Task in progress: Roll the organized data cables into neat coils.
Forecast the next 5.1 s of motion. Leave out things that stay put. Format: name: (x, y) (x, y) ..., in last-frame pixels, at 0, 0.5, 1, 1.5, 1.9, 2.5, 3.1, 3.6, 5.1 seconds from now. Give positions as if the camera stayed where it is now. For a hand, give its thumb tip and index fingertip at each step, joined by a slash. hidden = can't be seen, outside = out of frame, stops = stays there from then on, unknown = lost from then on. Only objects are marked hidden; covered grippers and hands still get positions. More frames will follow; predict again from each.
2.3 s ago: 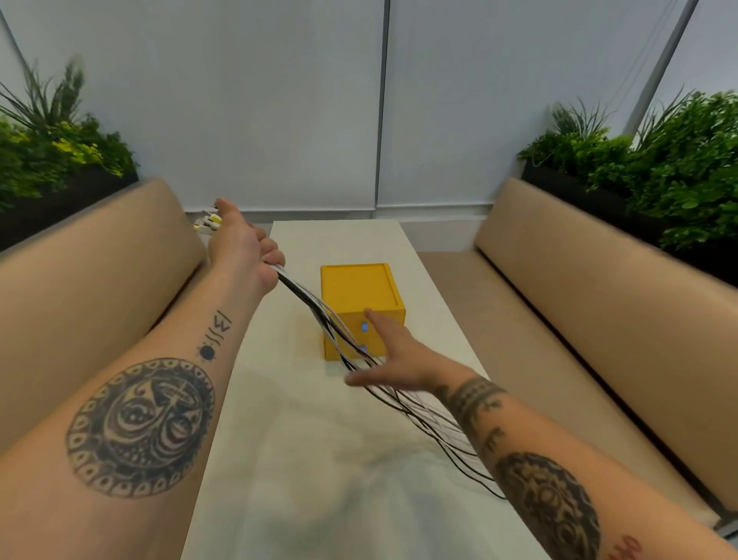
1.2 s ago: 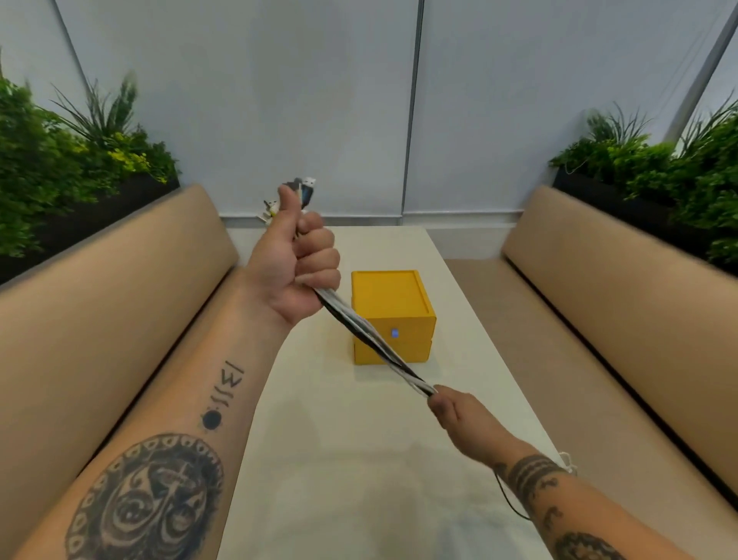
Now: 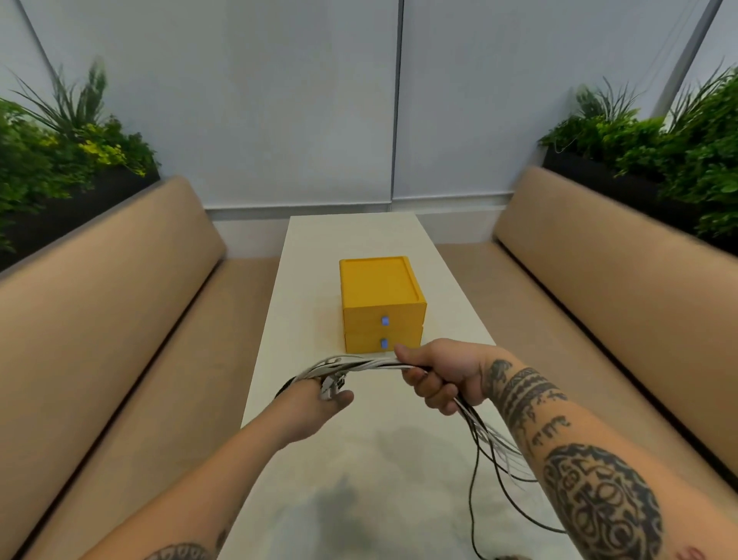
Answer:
bundle of black and white data cables: (363, 364) (373, 363) (363, 363) (367, 384) (371, 384) (375, 366) (357, 377) (363, 363) (395, 413)
left hand: (350, 387)/(339, 385) (372, 379)/(362, 374) (341, 302)/(352, 331) (342, 307)/(345, 349) (364, 335)/(350, 368) (359, 321)/(367, 344) (338, 330)/(345, 342) unknown
right hand: (392, 348)/(421, 375) (394, 353)/(416, 384) (382, 345)/(395, 391) (369, 432)/(363, 333) (357, 440)/(350, 377) (366, 396)/(386, 373) (392, 381)/(405, 382) (398, 320)/(385, 315) (373, 369)/(377, 350)

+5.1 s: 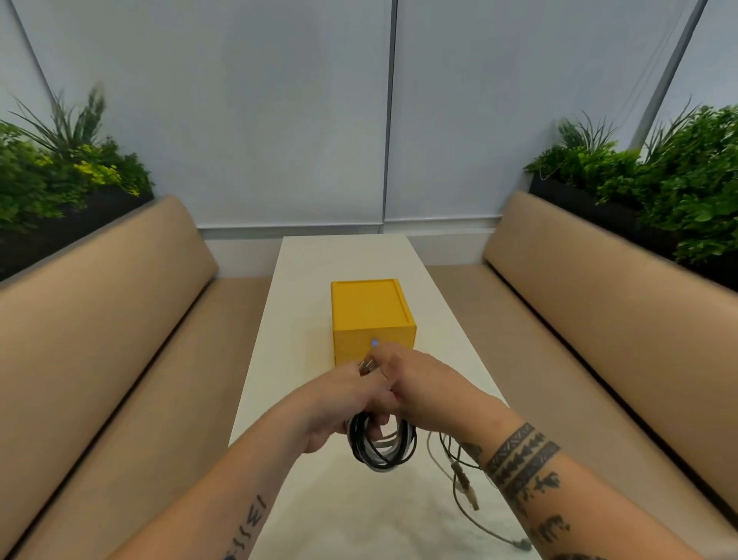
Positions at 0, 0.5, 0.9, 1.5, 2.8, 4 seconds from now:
bundle of black and white data cables: (382, 441) (383, 419) (377, 392) (373, 355) (364, 429) (353, 340)
left hand: (407, 345)/(408, 387) (388, 345)/(385, 367) (366, 335)/(371, 350) (342, 303)/(341, 324) (407, 365)/(391, 374) (338, 289)/(344, 305)
right hand: (361, 395)/(365, 376) (385, 381)/(380, 338) (393, 347)/(390, 319) (408, 334)/(365, 367) (365, 392)/(362, 400) (385, 312)/(370, 296)

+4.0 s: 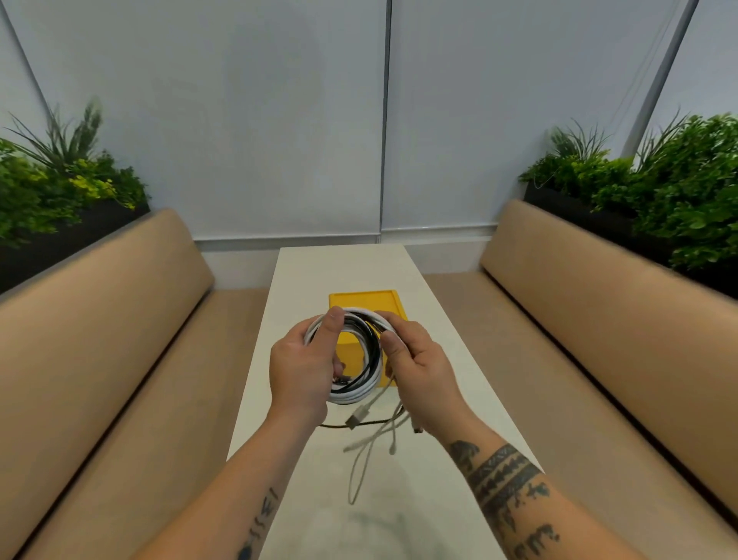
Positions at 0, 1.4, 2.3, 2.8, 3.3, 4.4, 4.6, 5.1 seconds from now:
bundle of black and white data cables: (353, 358) (373, 449) (357, 366) (376, 362) (393, 368) (347, 388) (352, 385) (374, 383)
left hand: (337, 306)/(344, 322) (418, 370)/(380, 354) (337, 303)/(340, 331) (331, 305)/(350, 325) (357, 321)/(388, 347) (345, 345)/(338, 359) (348, 339)/(342, 347) (366, 346)/(357, 364)
right hand: (385, 329)/(370, 313) (367, 421)/(355, 357) (403, 358)/(398, 347) (407, 360)/(383, 357) (406, 362)/(402, 342) (375, 377)/(369, 362) (389, 367)/(381, 350) (409, 330)/(408, 300)

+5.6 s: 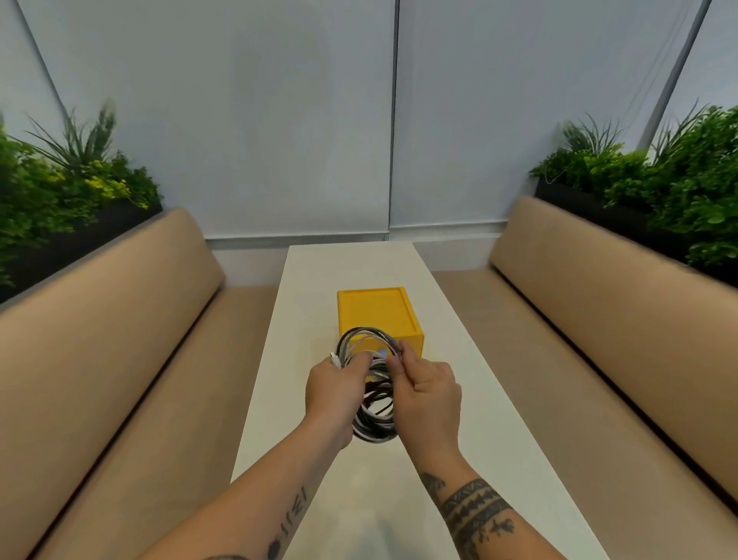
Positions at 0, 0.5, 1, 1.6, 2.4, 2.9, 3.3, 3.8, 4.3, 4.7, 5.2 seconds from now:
bundle of black and white data cables: (374, 387) (382, 399) (377, 395) (374, 423) (371, 436) (375, 439) (376, 430) (382, 449) (379, 448) (367, 446) (373, 429)
left hand: (370, 353)/(367, 367) (379, 363)/(369, 383) (374, 358)/(368, 375) (383, 382)/(384, 390) (379, 386)/(381, 394) (376, 391)/(378, 401) (379, 384)/(378, 395) (391, 398)/(388, 407) (387, 399)/(385, 409) (386, 392)/(387, 402) (378, 391)/(361, 408)
right hand: (395, 356)/(396, 335) (391, 390)/(403, 383) (378, 404)/(403, 401) (384, 445)/(365, 420) (401, 458)/(389, 436) (392, 435)/(363, 435) (392, 445)/(376, 422) (391, 449)/(379, 445) (378, 427)/(389, 441) (378, 446)/(376, 445) (404, 388)/(418, 415)

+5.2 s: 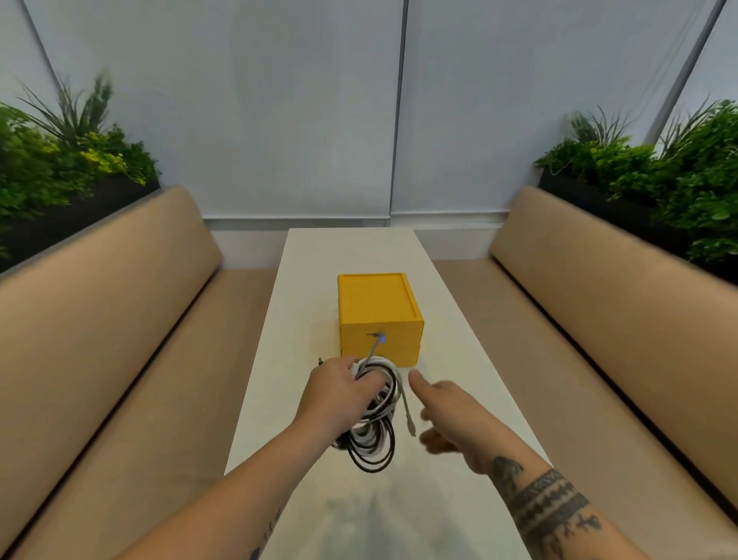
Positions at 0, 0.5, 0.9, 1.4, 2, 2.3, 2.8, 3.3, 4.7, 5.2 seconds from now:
bundle of black and white data cables: (374, 410) (405, 411) (407, 415) (415, 408) (424, 429) (431, 439) (408, 404) (394, 447) (396, 453) (394, 455)
left hand: (379, 373)/(361, 389) (415, 425)/(406, 415) (417, 430)/(405, 422) (421, 418)/(420, 406) (429, 432)/(422, 419) (454, 461)/(443, 429) (378, 344)/(385, 349) (408, 426)/(406, 417) (372, 427)/(368, 412) (365, 426)/(365, 421)
right hand: (406, 370)/(418, 398) (431, 354)/(375, 397) (425, 368)/(381, 394) (486, 368)/(393, 383) (428, 386)/(393, 393) (416, 402)/(394, 397) (424, 395)/(409, 389) (393, 426)/(389, 403) (415, 405)/(408, 432) (433, 411)/(426, 436)

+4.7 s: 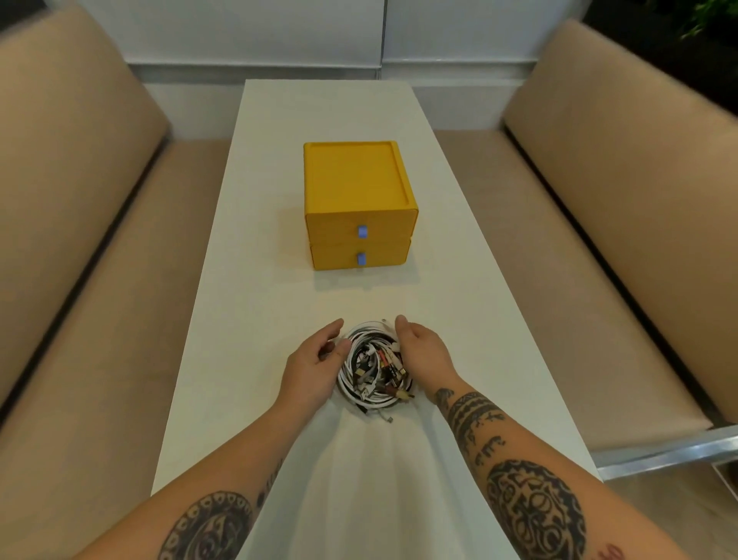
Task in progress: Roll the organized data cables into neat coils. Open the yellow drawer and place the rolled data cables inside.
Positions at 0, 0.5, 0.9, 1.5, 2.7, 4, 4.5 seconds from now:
yellow top drawer with blue knob: (362, 229) (362, 229) (362, 229) (362, 229) (365, 230) (362, 241) (366, 255)
left hand: (347, 341)/(343, 322) (338, 341)/(339, 333) (333, 253)/(340, 252) (351, 201)/(345, 195) (367, 206)/(352, 185) (354, 209)/(349, 184) (355, 209)/(347, 184)
right hand: (399, 315)/(390, 343) (422, 324)/(411, 347) (394, 278)/(391, 293) (370, 214)/(366, 235) (366, 235)/(362, 253) (378, 230)/(371, 240) (387, 251)/(376, 264)

